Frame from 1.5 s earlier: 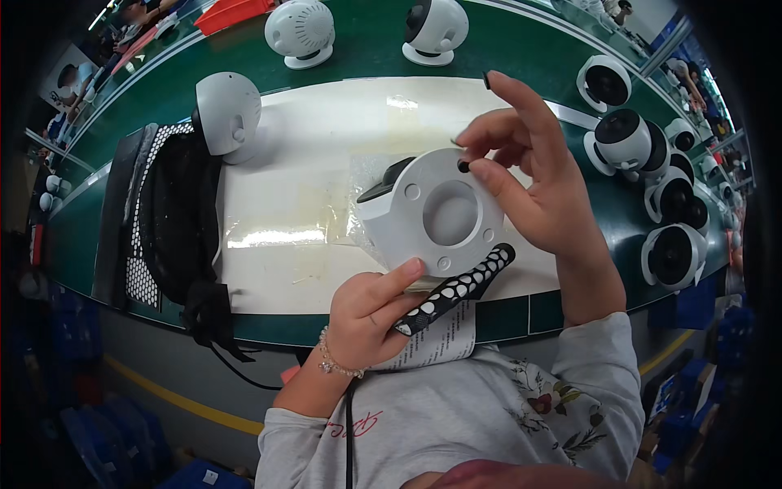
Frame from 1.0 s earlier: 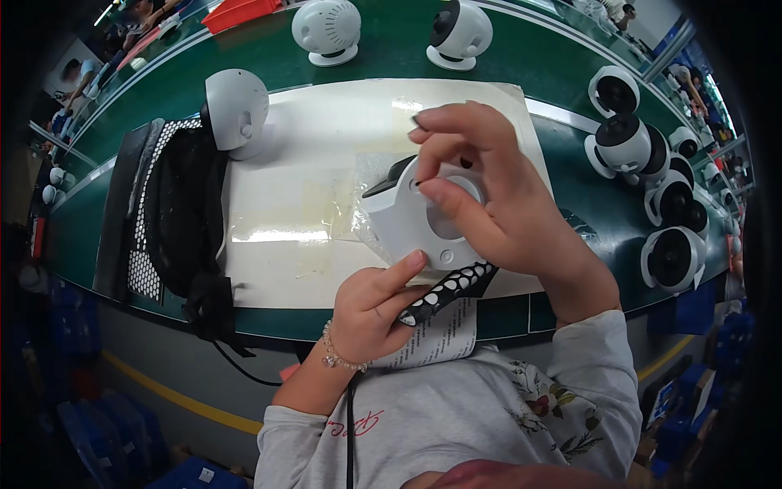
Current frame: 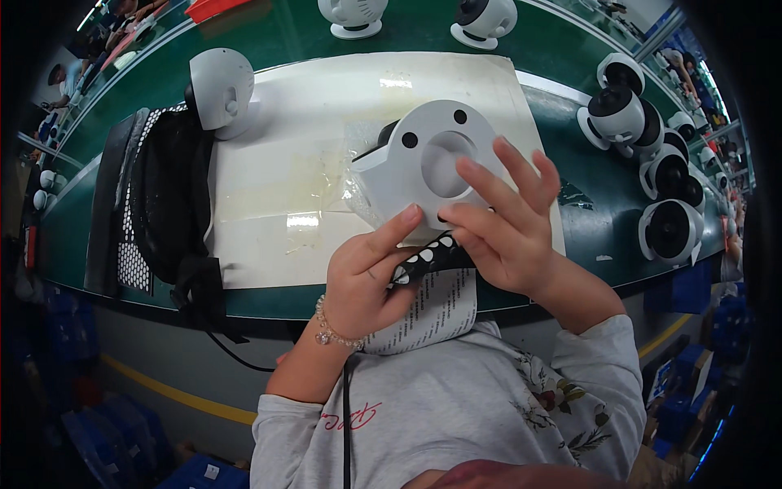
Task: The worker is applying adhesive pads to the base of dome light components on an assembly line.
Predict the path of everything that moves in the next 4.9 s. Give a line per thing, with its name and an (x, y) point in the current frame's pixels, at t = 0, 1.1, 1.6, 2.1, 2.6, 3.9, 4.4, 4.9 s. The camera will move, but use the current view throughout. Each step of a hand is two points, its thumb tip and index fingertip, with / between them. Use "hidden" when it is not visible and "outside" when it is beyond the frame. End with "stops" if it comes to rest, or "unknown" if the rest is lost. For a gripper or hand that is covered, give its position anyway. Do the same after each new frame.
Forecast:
black adhesive pad sheet: (430, 260) (437, 257) (443, 253) (446, 252) (452, 259) (436, 284) (431, 275) (437, 260)
white dome unit with base: (430, 169) (437, 168) (440, 167) (440, 166) (440, 167) outside stops
white dome unit with base: (353, 12) (353, 12) (353, 12) (353, 12) (353, 12) (353, 12) (552, 5) (559, 18)
white dome unit with base: (485, 21) (485, 21) (485, 21) (485, 21) (485, 21) (485, 21) (591, 13) (601, 35)
left hand: (403, 278)/(417, 251) (404, 266)/(411, 252) (406, 265)/(408, 254) (406, 263)/(412, 252) (409, 282)/(414, 262) (398, 313)/(402, 280) (392, 304)/(396, 273) (404, 284)/(398, 263)
right hand: (461, 230)/(456, 212) (447, 265)/(443, 259) (456, 268)/(456, 270) (504, 204)/(502, 193) (459, 144)/(445, 99) (543, 50)/(566, 61) (529, 53)/(540, 51) (532, 59)/(545, 57)

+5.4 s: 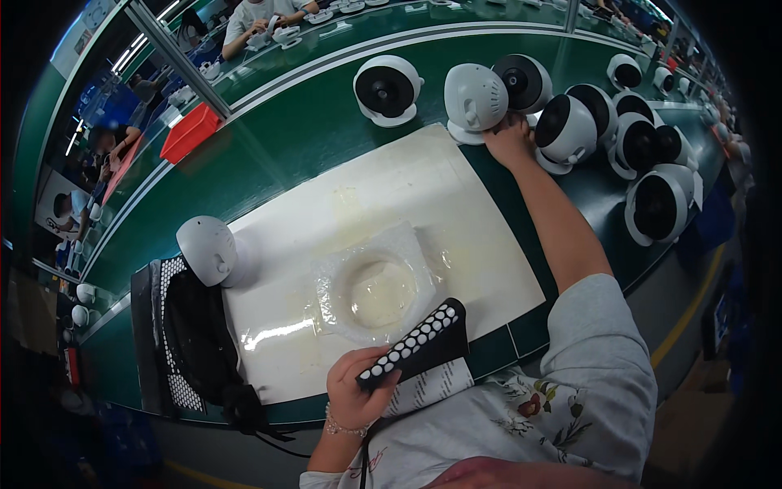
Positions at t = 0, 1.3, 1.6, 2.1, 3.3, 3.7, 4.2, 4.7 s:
black adhesive pad sheet: (418, 346) (428, 359) (408, 367) (372, 358) (389, 374) (399, 350) (423, 342) (424, 354)
white dome unit with base: (475, 101) (427, 222) (369, 290) (367, 284) (367, 284) (367, 284) (374, 294) (375, 299)
white dome unit with base: (523, 83) (535, 124) stops
left hand: (394, 373)/(382, 356) (403, 381)/(394, 369) (389, 391)/(376, 378) (356, 378)/(331, 358) (390, 379)/(388, 361) (390, 378)/(389, 359) (388, 373)/(391, 351) (395, 376)/(400, 351)
right hand: (485, 125)/(502, 110) (481, 166)/(483, 137) (378, 242)/(366, 213) (422, 346)/(393, 317) (409, 385)/(383, 391) (417, 409)/(399, 413) (384, 242)/(334, 186) (396, 271)/(338, 249)

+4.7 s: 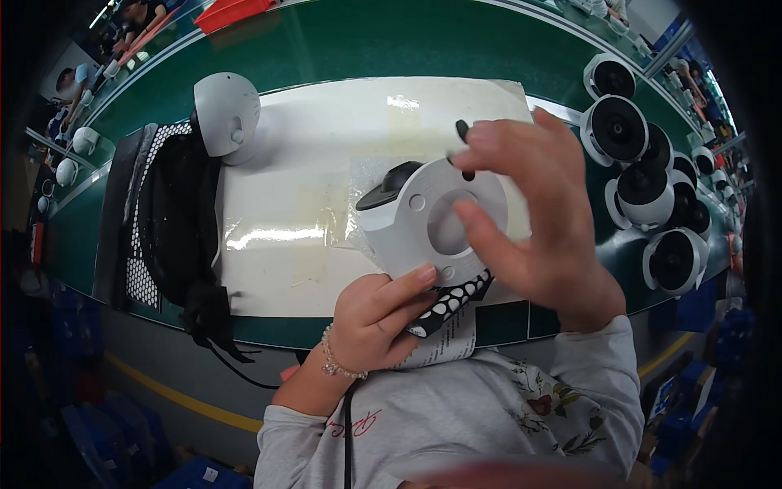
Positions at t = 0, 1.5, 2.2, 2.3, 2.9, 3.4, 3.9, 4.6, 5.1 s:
black adhesive pad sheet: (452, 303) (437, 295) (454, 285) (455, 284) (451, 290) (452, 290) (452, 290) (453, 289) (467, 300)
white dome unit with base: (428, 222) (433, 216) (437, 218) (438, 217) (439, 217) (440, 216) (434, 219) (427, 223) (453, 36)
right hand: (493, 195)/(475, 134) (455, 316)/(455, 277) (485, 283)/(489, 274) (515, 247)/(518, 238) (497, 243)/(500, 235) (503, 240)/(505, 226) (492, 246)/(492, 233) (439, 212)/(422, 152) (456, 55)/(460, 39)

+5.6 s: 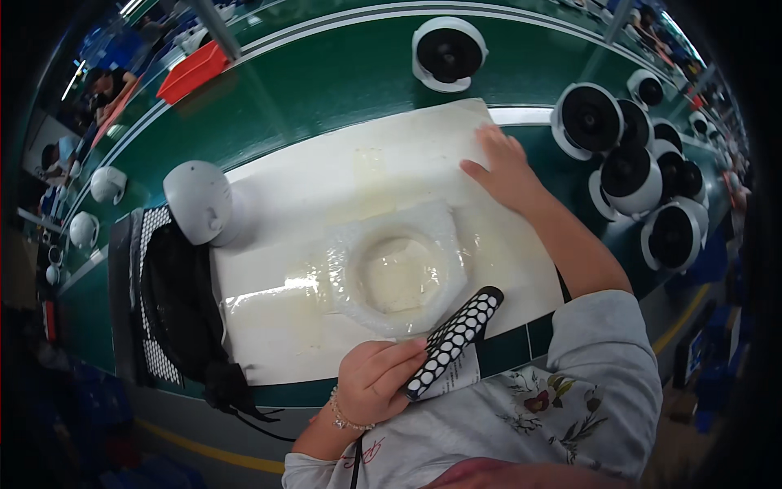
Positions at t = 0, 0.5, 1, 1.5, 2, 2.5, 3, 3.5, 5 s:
black adhesive pad sheet: (455, 344) (452, 342) (449, 358) (405, 351) (409, 349) (411, 367) (420, 373) (419, 371) (461, 332)
white dome unit with base: (586, 120) (546, 132) (404, 285) stops
left hand: (407, 378)/(424, 357) (408, 368)/(420, 348) (409, 383)/(416, 371) (369, 368)/(353, 354) (379, 374)/(360, 364) (388, 371)/(380, 369) (409, 367)/(397, 369) (413, 371)/(404, 358) (425, 351)/(435, 342)
right hand: (465, 160)/(475, 131) (553, 138)/(559, 125) (390, 238)/(369, 210) (466, 344)/(460, 314) (480, 324)/(481, 303) (471, 348)/(478, 348) (457, 365)/(460, 372) (460, 361)/(456, 387) (464, 240)/(439, 197)

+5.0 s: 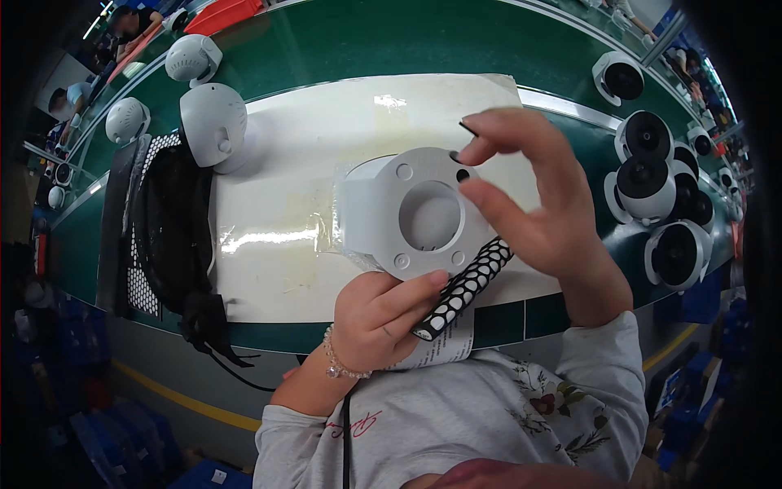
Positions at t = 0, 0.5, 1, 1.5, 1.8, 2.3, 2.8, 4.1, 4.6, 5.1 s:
black adhesive pad sheet: (462, 290) (457, 303) (447, 322) (466, 291) (437, 318) (443, 309) (457, 298) (381, 319) (364, 305) (357, 299)
white dome unit with base: (415, 214) (396, 223) (379, 228) (384, 237) (399, 243) (411, 234) (408, 230) (478, 17) (452, 3) (452, 3)
white dome unit with base: (193, 59) (193, 59) (193, 59) (193, 59) (193, 59) (193, 59) (193, 59) (193, 59) (193, 59) outside
left hand: (420, 305)/(434, 295) (425, 306)/(437, 296) (423, 314)/(437, 304) (420, 310)/(430, 298) (418, 315)/(427, 303) (415, 314)/(428, 298) (416, 310)/(428, 295) (349, 337)/(342, 318) (332, 333)/(324, 317) (322, 320)/(319, 295)
right hand: (484, 180)/(470, 120) (449, 208)/(415, 171) (437, 259)/(431, 253) (490, 301)/(475, 224) (454, 338)/(452, 317) (459, 328)/(471, 311) (476, 261)/(466, 243) (471, 61)/(474, 53) (333, 76)/(343, 69) (371, 37)/(377, 21)

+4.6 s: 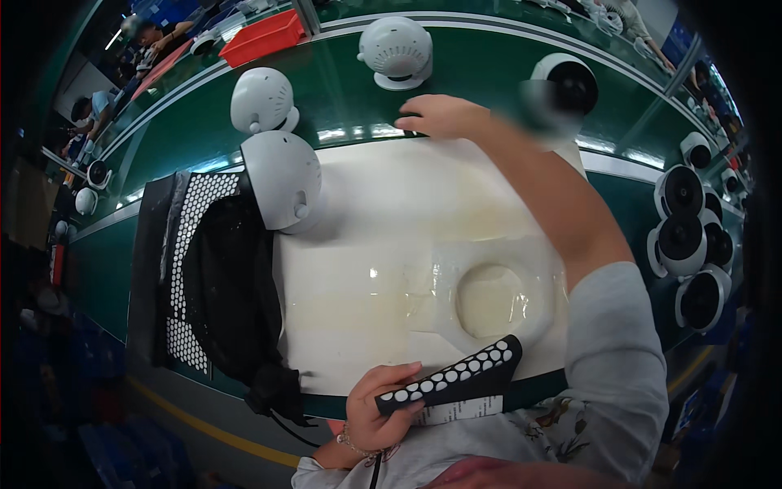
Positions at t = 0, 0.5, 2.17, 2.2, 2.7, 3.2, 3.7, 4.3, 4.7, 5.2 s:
black adhesive pad sheet: (452, 378) (448, 374) (491, 405) (490, 406) (480, 391) (488, 412) (482, 391) (490, 412) (484, 405) (515, 405)
white dome unit with base: (396, 51) (447, 44) (538, 333) stops
left hand: (420, 404)/(414, 391) (412, 393)/(409, 371) (457, 420)/(435, 407) (457, 421)/(435, 409) (453, 416)/(434, 418) (455, 427)/(429, 417) (456, 420)/(430, 416) (463, 419)/(440, 418) (452, 409)/(438, 401) (469, 409)/(459, 410)
right hand: (402, 126)/(408, 117) (437, 84)/(443, 66) (558, 387)/(575, 361) (558, 386)/(574, 364) (576, 417)/(600, 397) (553, 399)/(560, 378) (599, 375)/(604, 354) (543, 395)/(551, 391) (551, 389)/(555, 421) (554, 394)/(615, 377)

